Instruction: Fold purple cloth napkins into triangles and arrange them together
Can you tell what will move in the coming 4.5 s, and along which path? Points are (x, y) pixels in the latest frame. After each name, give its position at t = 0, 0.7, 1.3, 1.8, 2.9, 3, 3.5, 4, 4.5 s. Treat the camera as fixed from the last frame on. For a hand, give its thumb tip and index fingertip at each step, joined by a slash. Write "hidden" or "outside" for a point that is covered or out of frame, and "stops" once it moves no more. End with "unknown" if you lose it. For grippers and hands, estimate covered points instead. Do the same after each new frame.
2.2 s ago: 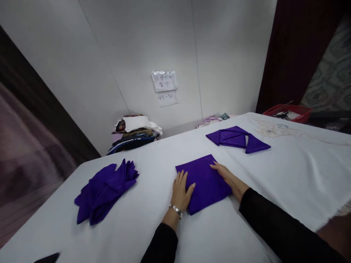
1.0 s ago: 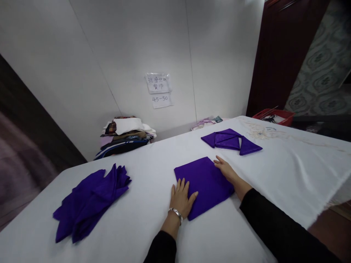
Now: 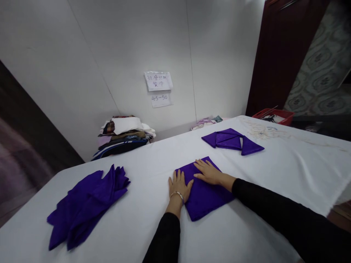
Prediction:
purple cloth napkin: (203, 187) (203, 187) (203, 187) (203, 187) (203, 187) (203, 187) (203, 187) (205, 190) (196, 206)
left hand: (192, 180)/(183, 172) (192, 178)/(183, 171) (188, 201)/(180, 187) (206, 221)/(195, 198) (184, 176)/(180, 170) (180, 174)/(175, 168) (200, 203)/(190, 186) (196, 226)/(202, 213) (156, 222)/(163, 215)
right hand: (196, 175)/(194, 164) (213, 189)/(210, 172) unknown

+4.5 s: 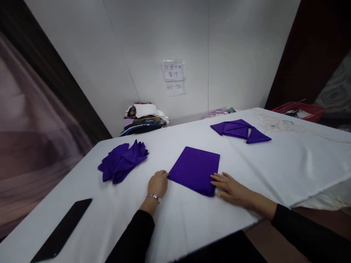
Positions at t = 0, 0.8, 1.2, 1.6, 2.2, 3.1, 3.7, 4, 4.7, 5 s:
left hand: (166, 178)/(171, 175) (195, 185)/(198, 185) (193, 189)/(194, 184) (185, 185)/(188, 185) (167, 178)/(174, 173) (196, 156)/(191, 149) (197, 154)/(191, 149) (197, 155)/(191, 149) (168, 174)/(171, 164) (173, 185)/(179, 173)
right hand: (218, 194)/(210, 182) (218, 192)/(209, 179) (210, 183)/(206, 186) (209, 185)/(208, 188) (212, 187)/(200, 184) (191, 161)/(190, 152) (206, 169)/(206, 157) unknown

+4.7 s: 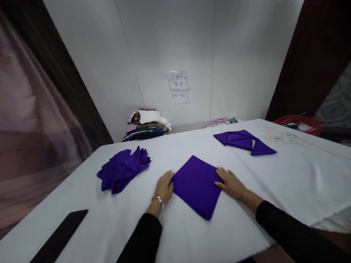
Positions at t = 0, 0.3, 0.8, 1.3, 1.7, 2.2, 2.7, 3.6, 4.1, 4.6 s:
purple cloth napkin: (198, 185) (198, 185) (199, 184) (198, 181) (198, 182) (198, 181) (199, 183) (198, 178) stops
left hand: (171, 184)/(174, 173) (176, 198)/(183, 184) (185, 199)/(189, 190) (185, 191)/(189, 190) (186, 190)/(190, 191) (185, 188)/(190, 186) (190, 200)/(190, 189) (178, 182)/(177, 175) (175, 182)/(175, 177) (173, 182)/(174, 178)
right hand: (216, 183)/(215, 171) (218, 184)/(215, 171) (217, 207)/(205, 195) (211, 207)/(199, 193) (213, 209)/(200, 192) (216, 205)/(202, 187) (214, 198)/(202, 196) (204, 171)/(206, 171) (203, 170)/(205, 167) (203, 168)/(206, 167)

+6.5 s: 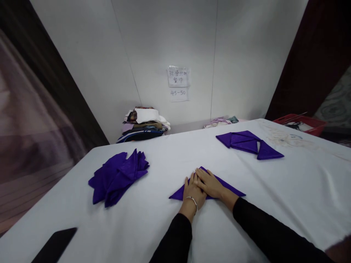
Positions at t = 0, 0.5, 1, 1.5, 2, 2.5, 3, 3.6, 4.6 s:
purple cloth napkin: (205, 186) (205, 186) (205, 186) (205, 186) (205, 186) (205, 186) (205, 186) (205, 193) (216, 217)
left hand: (206, 188)/(202, 173) (176, 189)/(173, 180) (199, 193)/(193, 180) (198, 192)/(191, 180) (203, 197)/(191, 179) (205, 207)/(191, 189) (208, 209)/(196, 188) (187, 216)/(193, 196) (214, 218)/(213, 213)
right hand: (195, 183)/(194, 171) (195, 185)/(194, 172) (196, 184)/(194, 172) (210, 200)/(206, 182) (233, 209)/(228, 186) (225, 209)/(217, 189) (195, 190)/(193, 176) (201, 211)/(195, 189) (224, 259)/(214, 256)

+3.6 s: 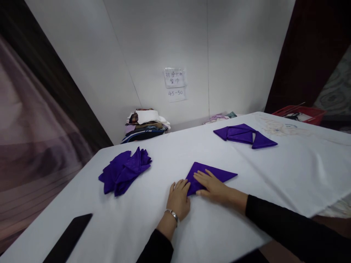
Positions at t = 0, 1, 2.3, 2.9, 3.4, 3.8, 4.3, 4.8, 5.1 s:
purple cloth napkin: (202, 179) (210, 196) (212, 179) stops
left hand: (186, 199)/(191, 183) (207, 196)/(208, 193) (196, 176)/(195, 171) (196, 176)/(195, 171) (192, 177)/(192, 173) (192, 174)/(192, 170) unknown
right hand: (198, 193)/(192, 176) (217, 229)/(209, 227) (222, 168)/(220, 160) (221, 166)/(219, 158) (221, 165)/(220, 163) (222, 164)/(221, 161) (223, 160)/(221, 159) (209, 168)/(208, 160) (209, 167)/(208, 159)

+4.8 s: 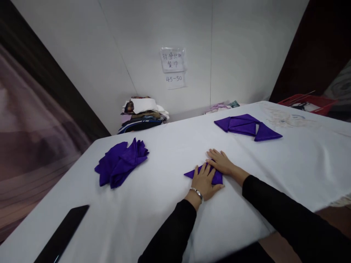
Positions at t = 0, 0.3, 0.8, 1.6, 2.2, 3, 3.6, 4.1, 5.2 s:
left hand: (225, 186)/(217, 167) (217, 184)/(209, 167) (202, 179)/(192, 165) (217, 181)/(208, 166) (218, 182)/(208, 166) (212, 186)/(202, 168) (222, 192)/(212, 172) (220, 197)/(213, 179) (215, 185)/(203, 168)
right hand: (207, 161)/(207, 153) (208, 160)/(208, 152) (207, 161)/(207, 152) (213, 149)/(215, 142) (211, 151)/(211, 144) (208, 157)/(208, 149) (208, 157)/(208, 150) unknown

